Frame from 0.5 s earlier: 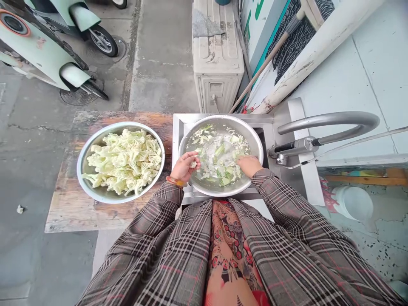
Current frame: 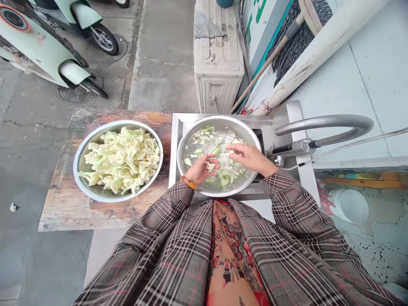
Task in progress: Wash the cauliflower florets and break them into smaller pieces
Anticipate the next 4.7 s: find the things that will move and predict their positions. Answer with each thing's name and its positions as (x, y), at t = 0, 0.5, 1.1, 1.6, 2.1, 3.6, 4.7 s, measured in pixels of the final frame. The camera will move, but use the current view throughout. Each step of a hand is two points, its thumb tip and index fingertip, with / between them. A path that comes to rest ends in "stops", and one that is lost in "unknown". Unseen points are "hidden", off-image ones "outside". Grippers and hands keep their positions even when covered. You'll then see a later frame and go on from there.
handful of small cauliflower florets: (210, 166) (182, 166) (194, 166) (203, 165) (195, 160) (179, 167) (108, 149)
left hand: (209, 153)/(216, 156) (188, 157)/(186, 153) (195, 154)/(193, 151) (202, 150)/(212, 151) (197, 152)/(197, 153) (180, 159)/(180, 153) (119, 146)/(121, 143)
right hand: (233, 152)/(229, 148) (242, 166)/(238, 166) (211, 164)/(212, 162) (212, 161)/(207, 157) (220, 162)/(221, 160) (196, 170)/(194, 168) (227, 178)/(219, 173)

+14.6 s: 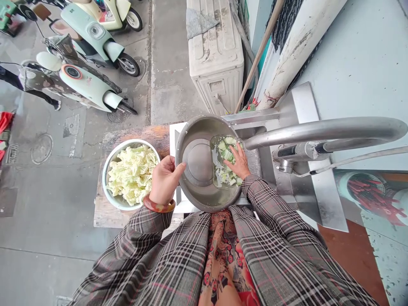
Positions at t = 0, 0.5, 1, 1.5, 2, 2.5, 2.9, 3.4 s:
large stainless steel basin: hidden (213, 163) (216, 162) (219, 162) (221, 161) (213, 162) stops
handful of green cauliflower leaf and stem scraps: (226, 159) (226, 158) (226, 158) (226, 159) (225, 160) (228, 161) (230, 158) (230, 171)
right hand: (225, 161)/(230, 147) (224, 161)/(229, 147) (224, 160)/(229, 147) (224, 160)/(228, 147) (223, 160)/(228, 147) (225, 159)/(229, 148) (219, 175)/(220, 162) (224, 152)/(224, 143)

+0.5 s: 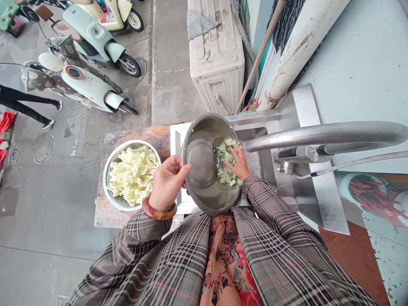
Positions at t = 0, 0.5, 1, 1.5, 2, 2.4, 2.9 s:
large stainless steel basin: (213, 164) (216, 163) (219, 164) (221, 163) (213, 163) stops
handful of green cauliflower leaf and stem scraps: (226, 159) (226, 159) (226, 160) (226, 161) (229, 161) (230, 159) (231, 172)
left hand: (192, 165)/(184, 170) (200, 166)/(191, 170) (209, 166)/(198, 170) (215, 166)/(203, 169) (191, 163)/(184, 166) (179, 167)/(177, 170) (180, 167)/(180, 169)
right hand: (225, 162)/(230, 148) (225, 161)/(229, 148) (224, 161)/(229, 148) (224, 161)/(228, 148) (225, 160)/(229, 149) (219, 176)/(221, 163) (225, 152)/(225, 144)

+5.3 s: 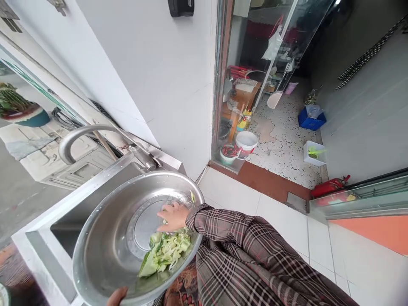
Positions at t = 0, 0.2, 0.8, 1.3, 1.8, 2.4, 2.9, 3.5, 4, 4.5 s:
large stainless steel basin: hidden hidden (186, 225) (202, 231) (206, 266) outside outside (256, 252) (320, 206) (324, 164)
handful of green cauliflower leaf and stem scraps: (167, 250) (175, 244) (201, 243) (207, 245) (209, 304) outside outside (232, 275) (283, 208) (344, 167)
right hand: (155, 234)/(156, 215) (166, 253)/(162, 230) (205, 230)/(201, 216) (209, 242)/(205, 222) outside/(196, 296) outside outside (234, 293)/(221, 267) (287, 216)/(278, 204) (344, 162)/(338, 162)

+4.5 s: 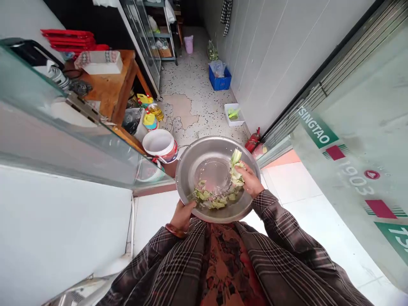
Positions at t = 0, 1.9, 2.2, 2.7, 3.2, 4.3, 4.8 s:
large stainless steel basin: (218, 179) (183, 54) (179, 43) (177, 25) (180, 19) (172, 10) (173, 12)
handful of green cauliflower leaf and stem scraps: (237, 169) hidden (182, 36) (181, 21) (182, 14) outside (178, 6)
left hand: (198, 203)/(196, 197) (172, 58)/(170, 58) (171, 46)/(170, 46) (170, 25)/(170, 26) (174, 20)/(173, 20) (170, 9)/(168, 11) (174, 9)/(173, 9)

